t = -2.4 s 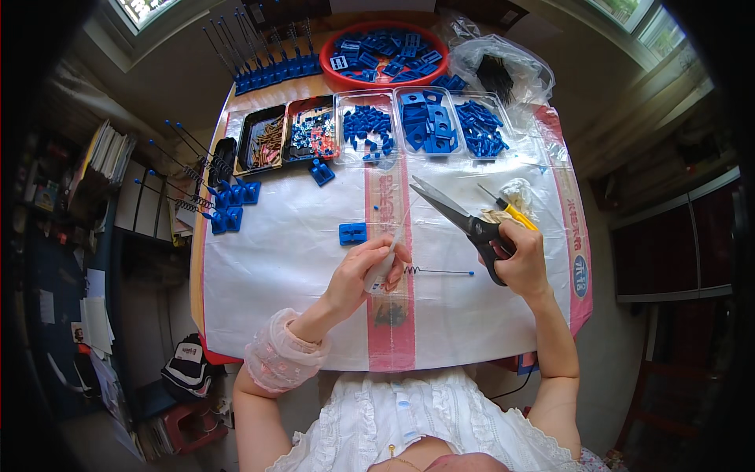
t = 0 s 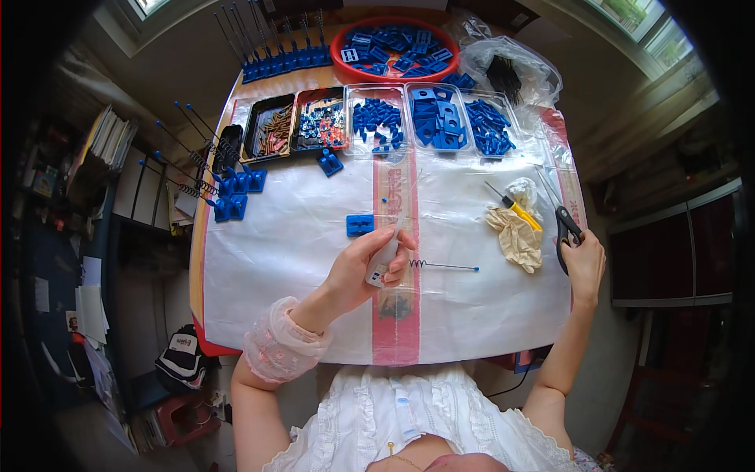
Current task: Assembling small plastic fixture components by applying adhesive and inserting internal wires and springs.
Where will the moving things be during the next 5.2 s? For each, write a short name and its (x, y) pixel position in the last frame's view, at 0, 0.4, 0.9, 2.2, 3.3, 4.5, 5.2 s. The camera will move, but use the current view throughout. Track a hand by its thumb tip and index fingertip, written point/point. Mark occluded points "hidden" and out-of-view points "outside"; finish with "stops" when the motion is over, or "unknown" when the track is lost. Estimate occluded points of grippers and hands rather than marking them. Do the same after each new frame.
small white glue bottle: (382, 260) (378, 261) (384, 257) (492, 195) (476, 199) (466, 203) (465, 203)
left hand: (387, 227)/(410, 245) (383, 222)/(400, 241) (385, 221)/(399, 234) (360, 224)/(356, 194) (368, 237)/(364, 215) stops
right hand: (564, 239)/(578, 241) (554, 250)/(572, 251) (549, 239)/(555, 236) (504, 182)/(490, 195) (486, 191)/(487, 192) (474, 195)/(478, 197) (474, 195)/(477, 194)

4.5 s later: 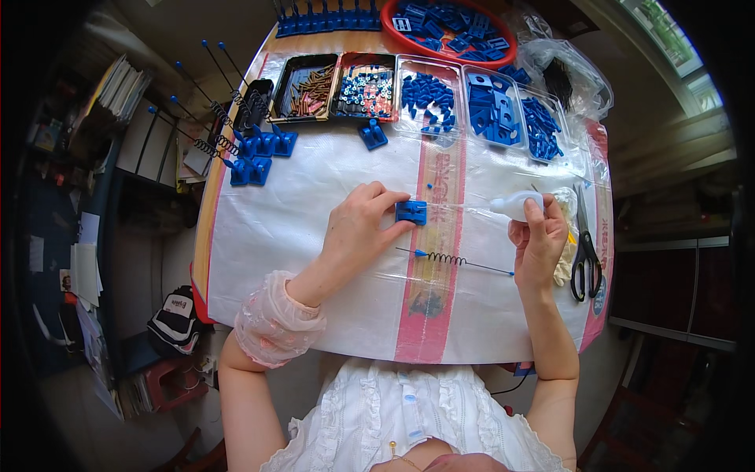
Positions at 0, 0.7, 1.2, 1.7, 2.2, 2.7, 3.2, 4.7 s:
small white glue bottle: (518, 205) (517, 205) (516, 205) (516, 204) (532, 196) (560, 177) (541, 181) (504, 185)
right hand: (528, 199)/(531, 201) (528, 199)/(530, 198) (528, 198)/(528, 200) (526, 199)/(529, 199) (545, 192)/(534, 191) (564, 187)/(554, 172) (528, 183)/(532, 169) (499, 196)/(507, 175)

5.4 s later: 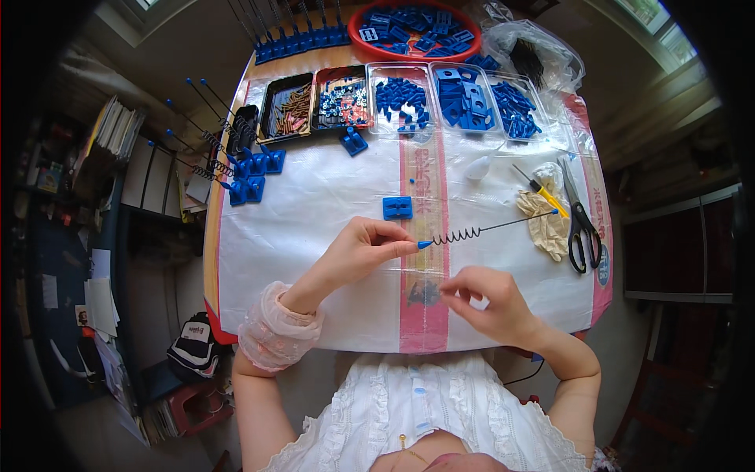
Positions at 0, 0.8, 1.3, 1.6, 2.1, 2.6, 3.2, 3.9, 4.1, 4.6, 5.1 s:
black spring wire with blue tips: (481, 231) (475, 193) (481, 195) (469, 146) (443, 156) (434, 162) (434, 163) (432, 166) (430, 167) (428, 169) (424, 171)
left hand: (412, 247)/(415, 248) (414, 236)/(415, 227) (415, 237)/(414, 223) (393, 220)/(383, 183) (394, 221)/(391, 196) stops
right hand: (448, 299)/(448, 289) (430, 227)/(426, 207) (435, 228)/(434, 203) (426, 187)/(427, 165) (415, 189)/(413, 171) (413, 191)/(411, 174) (413, 191)/(412, 176) (411, 194)/(411, 179) stops

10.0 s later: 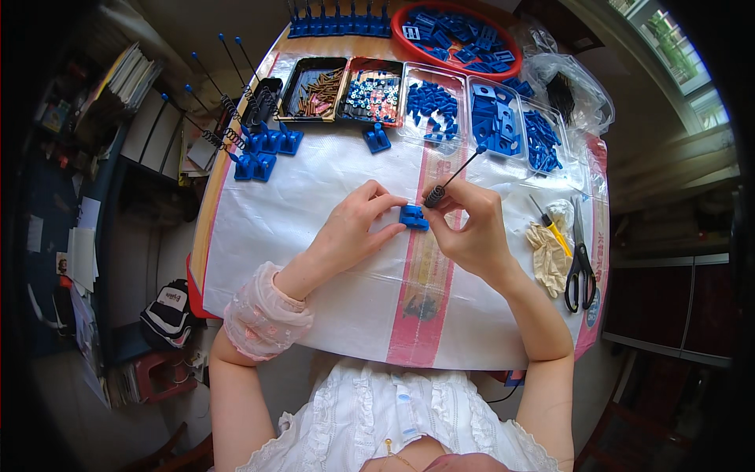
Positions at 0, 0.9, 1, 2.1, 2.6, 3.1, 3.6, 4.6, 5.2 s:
left hand: (399, 228)/(406, 204) (347, 185)/(354, 165) (347, 186)/(350, 172) (351, 189)/(339, 193) stops

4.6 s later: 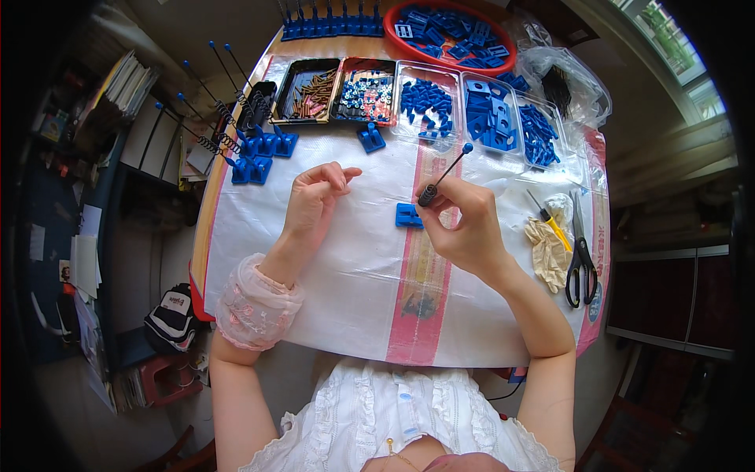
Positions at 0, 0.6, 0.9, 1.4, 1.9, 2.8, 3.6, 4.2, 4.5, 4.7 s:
left hand: (346, 188)/(334, 193) (345, 186)/(335, 191) (346, 184)/(334, 188) (385, 216)/(398, 209) (390, 218)/(396, 202) (392, 224)/(400, 205) (405, 224)/(407, 204) (413, 205)/(418, 178) (425, 199)/(426, 177) (425, 203)/(428, 174)

